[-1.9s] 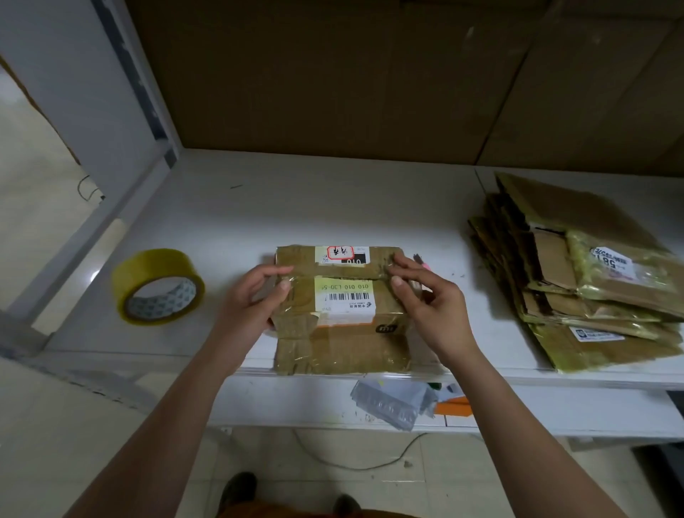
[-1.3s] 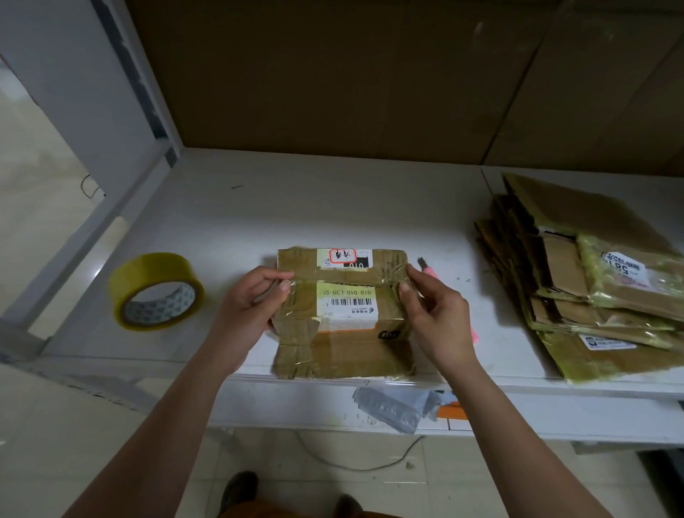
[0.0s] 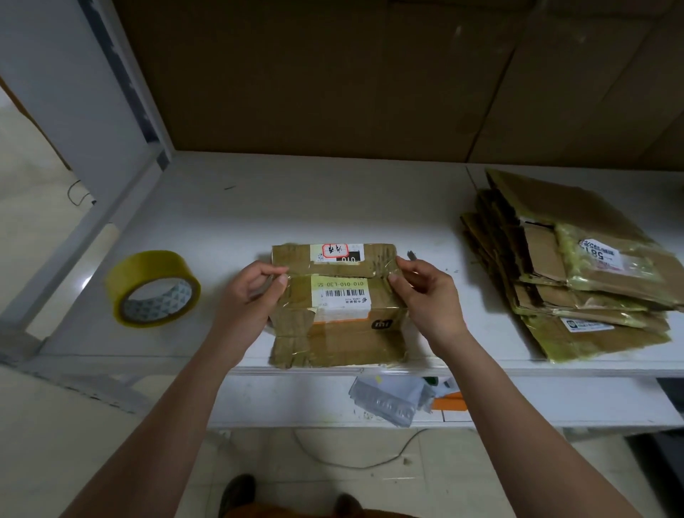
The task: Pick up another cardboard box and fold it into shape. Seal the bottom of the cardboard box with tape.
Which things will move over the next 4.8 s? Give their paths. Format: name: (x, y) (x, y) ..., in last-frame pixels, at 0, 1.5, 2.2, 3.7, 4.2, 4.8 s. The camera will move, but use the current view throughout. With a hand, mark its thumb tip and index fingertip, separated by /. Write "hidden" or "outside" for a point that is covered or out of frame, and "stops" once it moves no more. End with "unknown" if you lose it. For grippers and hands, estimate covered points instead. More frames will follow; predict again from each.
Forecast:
roll of yellowish packing tape: (153, 288) (153, 288) (154, 289) (116, 294) (117, 291) (167, 226)
left hand: (283, 278)/(289, 272) (282, 256)/(291, 237) (180, 264)/(170, 244) (104, 293)/(127, 264) (112, 297)/(121, 261) (135, 228)/(158, 198)
right hand: (393, 274)/(395, 260) (390, 263)/(404, 259) (219, 288)/(218, 252) (203, 284)/(183, 286) (211, 274)/(199, 278) (250, 196)/(250, 201)

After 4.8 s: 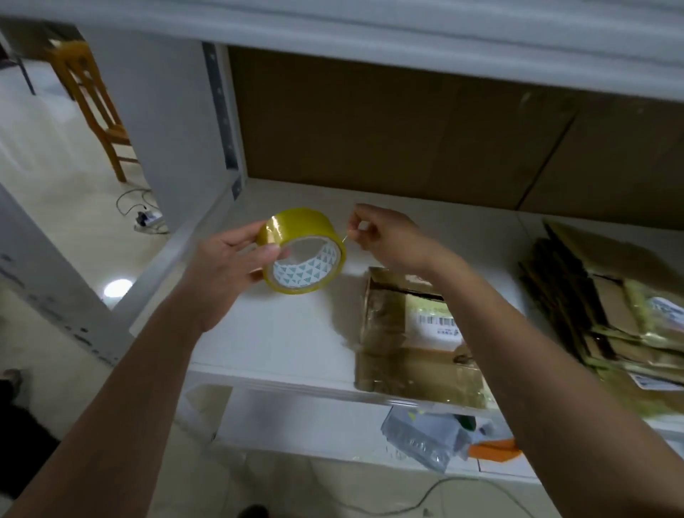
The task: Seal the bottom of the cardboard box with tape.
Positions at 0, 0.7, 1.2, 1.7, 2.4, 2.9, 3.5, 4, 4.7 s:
small labeled cardboard box: (420, 333) (420, 333) (420, 333) (420, 333) (435, 340) (437, 340) (437, 340) (434, 340) (425, 337)
roll of yellowish packing tape: (300, 251) (435, 279) (429, 282) (448, 285) (463, 291) (466, 292) (462, 291) (459, 292) (420, 300)
left hand: (278, 251)/(284, 224) (412, 278)/(405, 247) (400, 321)/(400, 278) (411, 308)/(408, 269) (418, 300)/(430, 254) (419, 299)/(432, 253) (416, 302)/(429, 251) (413, 299)/(418, 249) (384, 296)/(413, 255)
right hand: (352, 229)/(352, 233) (454, 284)/(452, 290) (460, 286)/(456, 282) (508, 294)/(519, 285) (492, 317)/(504, 319) (529, 324)/(526, 311) (494, 336)/(509, 303) (461, 344)/(476, 301) (454, 352)/(451, 300)

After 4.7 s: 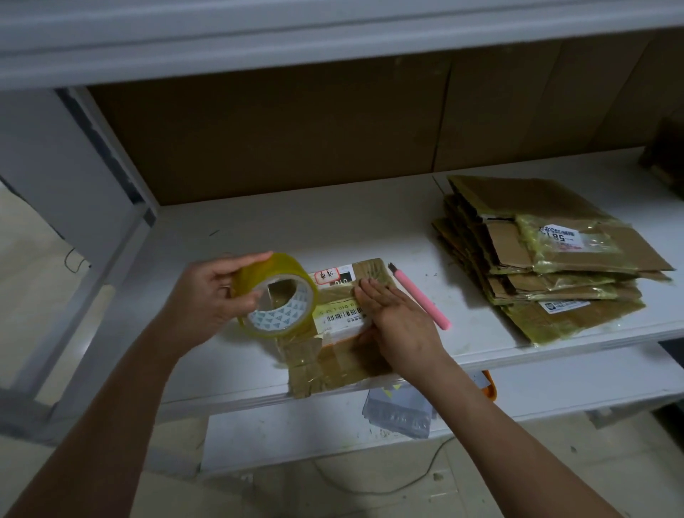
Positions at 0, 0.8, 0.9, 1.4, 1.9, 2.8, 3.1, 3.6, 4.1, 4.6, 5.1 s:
small labeled cardboard box: (342, 321) (336, 322) (335, 322) (331, 316) (336, 288) (331, 280) (328, 278) (326, 277) (324, 273) (318, 280) (318, 280)
roll of yellowish packing tape: (275, 295) (224, 345) (229, 349) (239, 346) (256, 345) (244, 373) (245, 373) (248, 367) (255, 365) stops
pink utility knife: (419, 296) (419, 296) (419, 296) (419, 296) (419, 296) (419, 296) (419, 296) (419, 296) (419, 296) (419, 296) (377, 242)
left hand: (269, 297)/(277, 251) (233, 351)/(255, 312) (238, 349)/(254, 312) (268, 317)/(270, 306) (273, 301)/(272, 300) (274, 315)/(253, 341) (272, 314)/(264, 336) (273, 316)/(269, 324) (276, 312)/(275, 315) stops
right hand: (367, 329)/(353, 280) (367, 319)/(344, 276) (365, 321)/(344, 277) (336, 320)/(320, 280) (313, 322)/(310, 271) (302, 301)/(312, 269) (281, 289)/(318, 270) (285, 294)/(297, 282) (291, 294)/(298, 268) (421, 280)/(427, 274) (383, 267)/(359, 253)

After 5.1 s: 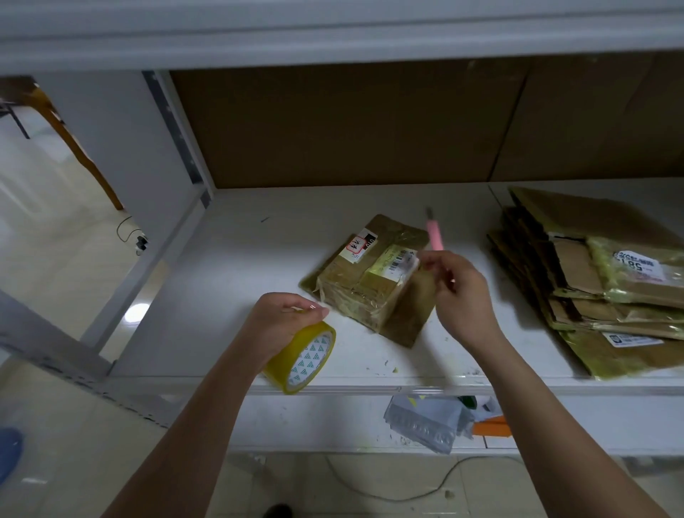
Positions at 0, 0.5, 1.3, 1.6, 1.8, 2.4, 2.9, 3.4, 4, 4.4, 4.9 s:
roll of yellowish packing tape: (300, 357) (296, 355) (296, 355) (296, 354) (295, 354) (294, 356) (276, 357) (276, 362) (295, 357) (301, 359) (246, 373)
pink utility knife: (438, 248) (367, 279) (383, 298) (373, 304) (381, 298) (379, 308) (402, 292) (384, 292) (449, 281) (452, 315) (453, 311)
left hand: (327, 306)/(321, 310) (333, 317)/(319, 318) (330, 326)/(314, 313) (307, 305)/(312, 308) (308, 303)/(311, 307) (314, 307)/(313, 310) (302, 309)/(301, 317) (303, 315)/(305, 319) (313, 306)/(316, 310) (312, 309)/(318, 313) (258, 321)/(274, 331)
right hand: (438, 273)/(415, 257) (344, 286)/(341, 280) (351, 293)/(359, 303) (346, 299)/(352, 308) (356, 295)/(364, 305) (352, 311)/(361, 316) (368, 295)/(382, 304) (355, 301)/(361, 309) (430, 276)/(429, 265) (459, 309)/(446, 289) (271, 337)/(277, 342)

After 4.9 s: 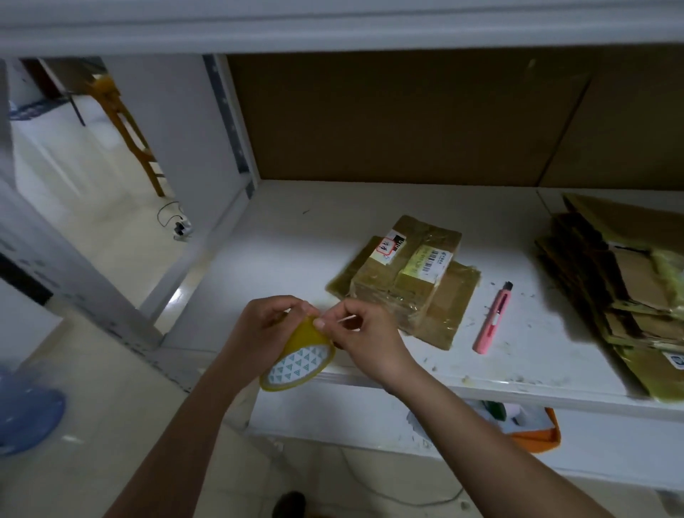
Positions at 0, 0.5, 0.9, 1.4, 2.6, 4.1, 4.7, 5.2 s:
small labeled cardboard box: (406, 278) (406, 278) (406, 278) (406, 278) (394, 280) stops
roll of yellowish packing tape: (297, 354) (256, 321) (214, 316) (218, 309) (236, 295) stops
left hand: (305, 307)/(320, 318) (253, 341)/(241, 293) (236, 302)/(229, 274) (252, 286)/(236, 260) (389, 299)/(400, 289) (394, 327)/(394, 297) (387, 316)/(400, 297) (386, 332)/(399, 287)
right hand: (316, 323)/(321, 328) (283, 292)/(292, 308) (273, 283)/(282, 294) (275, 296)/(291, 262) (408, 305)/(414, 289) (404, 319)/(416, 292) (424, 313)/(414, 293) (409, 326)/(415, 290)

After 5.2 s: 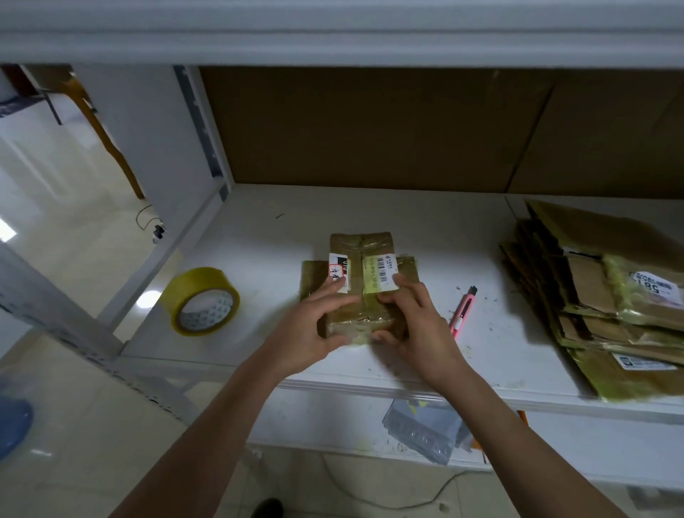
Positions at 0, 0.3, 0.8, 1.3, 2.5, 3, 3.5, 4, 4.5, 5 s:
small labeled cardboard box: (361, 287) (359, 289) (360, 290) (360, 290) (360, 290) (360, 290) (360, 290) (360, 290) (338, 293) (335, 291)
roll of yellowish packing tape: (201, 301) (201, 301) (199, 304) (189, 306) (192, 296) (217, 245) (288, 250) (282, 312) (249, 307) (236, 308)
left hand: (350, 336)/(362, 292) (248, 283)/(251, 261) (180, 299)/(192, 289) (167, 303)/(183, 289) (166, 307)/(169, 282) (182, 259)/(181, 238) (260, 250)/(275, 227) (275, 303)/(302, 293) (240, 302)/(262, 296) (211, 309)/(242, 289)
right hand: (374, 330)/(380, 295) (361, 319)/(364, 264) (260, 291)/(248, 282) (239, 294)/(218, 301) (244, 292)/(237, 292) (280, 232)/(265, 236) (381, 246)/(381, 236) (420, 292)/(418, 285) (440, 289)/(427, 285) (295, 355)/(298, 284)

